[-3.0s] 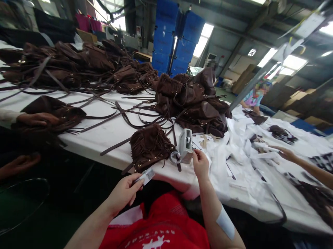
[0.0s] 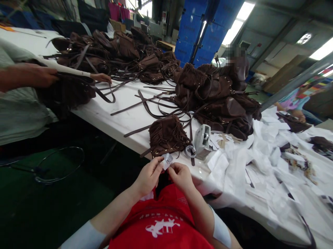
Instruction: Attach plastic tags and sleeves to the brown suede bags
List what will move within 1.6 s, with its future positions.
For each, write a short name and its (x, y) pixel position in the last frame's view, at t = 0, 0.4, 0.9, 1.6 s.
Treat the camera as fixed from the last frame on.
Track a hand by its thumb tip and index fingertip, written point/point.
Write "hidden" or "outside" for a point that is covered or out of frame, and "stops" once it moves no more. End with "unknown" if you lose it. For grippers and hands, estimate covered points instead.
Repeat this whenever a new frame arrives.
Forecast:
clear plastic sleeve with white tag: (166, 161) (165, 162) (141, 173) hidden
right hand: (167, 167)/(167, 172) (168, 170)/(165, 165) (177, 167)/(176, 169) (189, 165)/(191, 158)

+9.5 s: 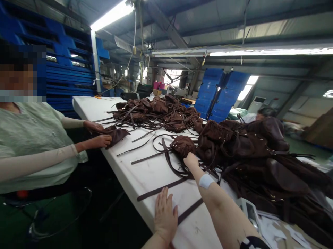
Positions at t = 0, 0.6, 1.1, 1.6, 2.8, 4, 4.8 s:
brown suede fringed bag: (183, 147) outside outside outside outside outside outside
left hand: (172, 207)/(172, 196) outside outside outside outside outside outside
right hand: (186, 159)/(188, 156) outside outside outside outside outside outside

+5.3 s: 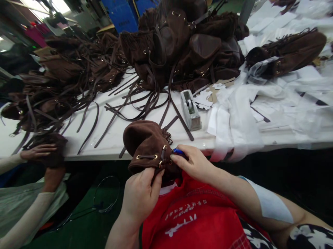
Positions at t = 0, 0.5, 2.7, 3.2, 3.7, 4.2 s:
brown suede fringed bag: (148, 147) (144, 149) (141, 145) (137, 161) (150, 178) (154, 182)
blue lighter: (178, 152) (174, 163) (172, 138) (166, 148) (169, 151) (163, 157)
left hand: (160, 171)/(159, 176) (152, 174)/(146, 173) (114, 153)/(115, 149) (135, 162)/(137, 152) (134, 172)/(139, 164) (164, 177)/(153, 166)
right hand: (169, 158)/(177, 163) (174, 163)/(170, 164) (161, 149)/(168, 145) (153, 161)/(164, 157) (154, 169)/(169, 162) (153, 170)/(163, 165)

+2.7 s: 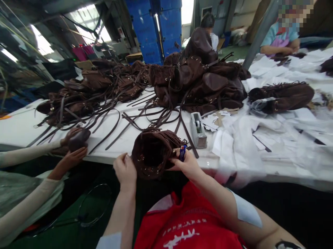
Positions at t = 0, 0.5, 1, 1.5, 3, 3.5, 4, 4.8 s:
brown suede fringed bag: (155, 154) (152, 166) (163, 182) (165, 187) (167, 182) (165, 181) (156, 179) (157, 179)
blue lighter: (183, 152) (177, 159) (181, 161) (176, 166) (179, 168) (179, 165) hidden hidden
left hand: (130, 157)/(131, 154) (151, 167)/(153, 159) (151, 174)/(153, 169) (174, 185)/(164, 173) (174, 187)/(166, 175) (158, 178)/(156, 173) (157, 178)/(156, 170) (160, 177)/(160, 170)
right hand: (172, 160)/(178, 157) (165, 169)/(175, 167) (168, 174)/(180, 171) (168, 174)/(174, 173) (169, 180)/(177, 176) (178, 165)/(183, 178) (176, 163)/(186, 178) (177, 165)/(185, 181)

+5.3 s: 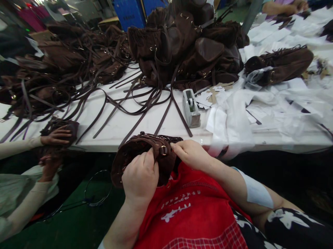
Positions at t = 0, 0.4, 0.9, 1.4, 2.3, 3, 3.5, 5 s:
brown suede fringed bag: (148, 160) (150, 159) (150, 159) (161, 161) (167, 183) (170, 181) stops
blue lighter: hidden hidden hidden (171, 147) (166, 135) hidden hidden hidden
left hand: (152, 158)/(153, 150) (154, 157)/(155, 151) (152, 158)/(154, 149) (149, 149)/(152, 148) (155, 177)/(163, 170) (159, 162)/(161, 154) (163, 164)/(163, 156) (163, 164)/(164, 156)
right hand: (169, 144)/(178, 158) (172, 144)/(179, 158) (172, 147)/(179, 160) (161, 169)/(167, 155) (162, 144)/(163, 142) (167, 142)/(178, 156) (165, 144)/(174, 159) (167, 144)/(175, 158)

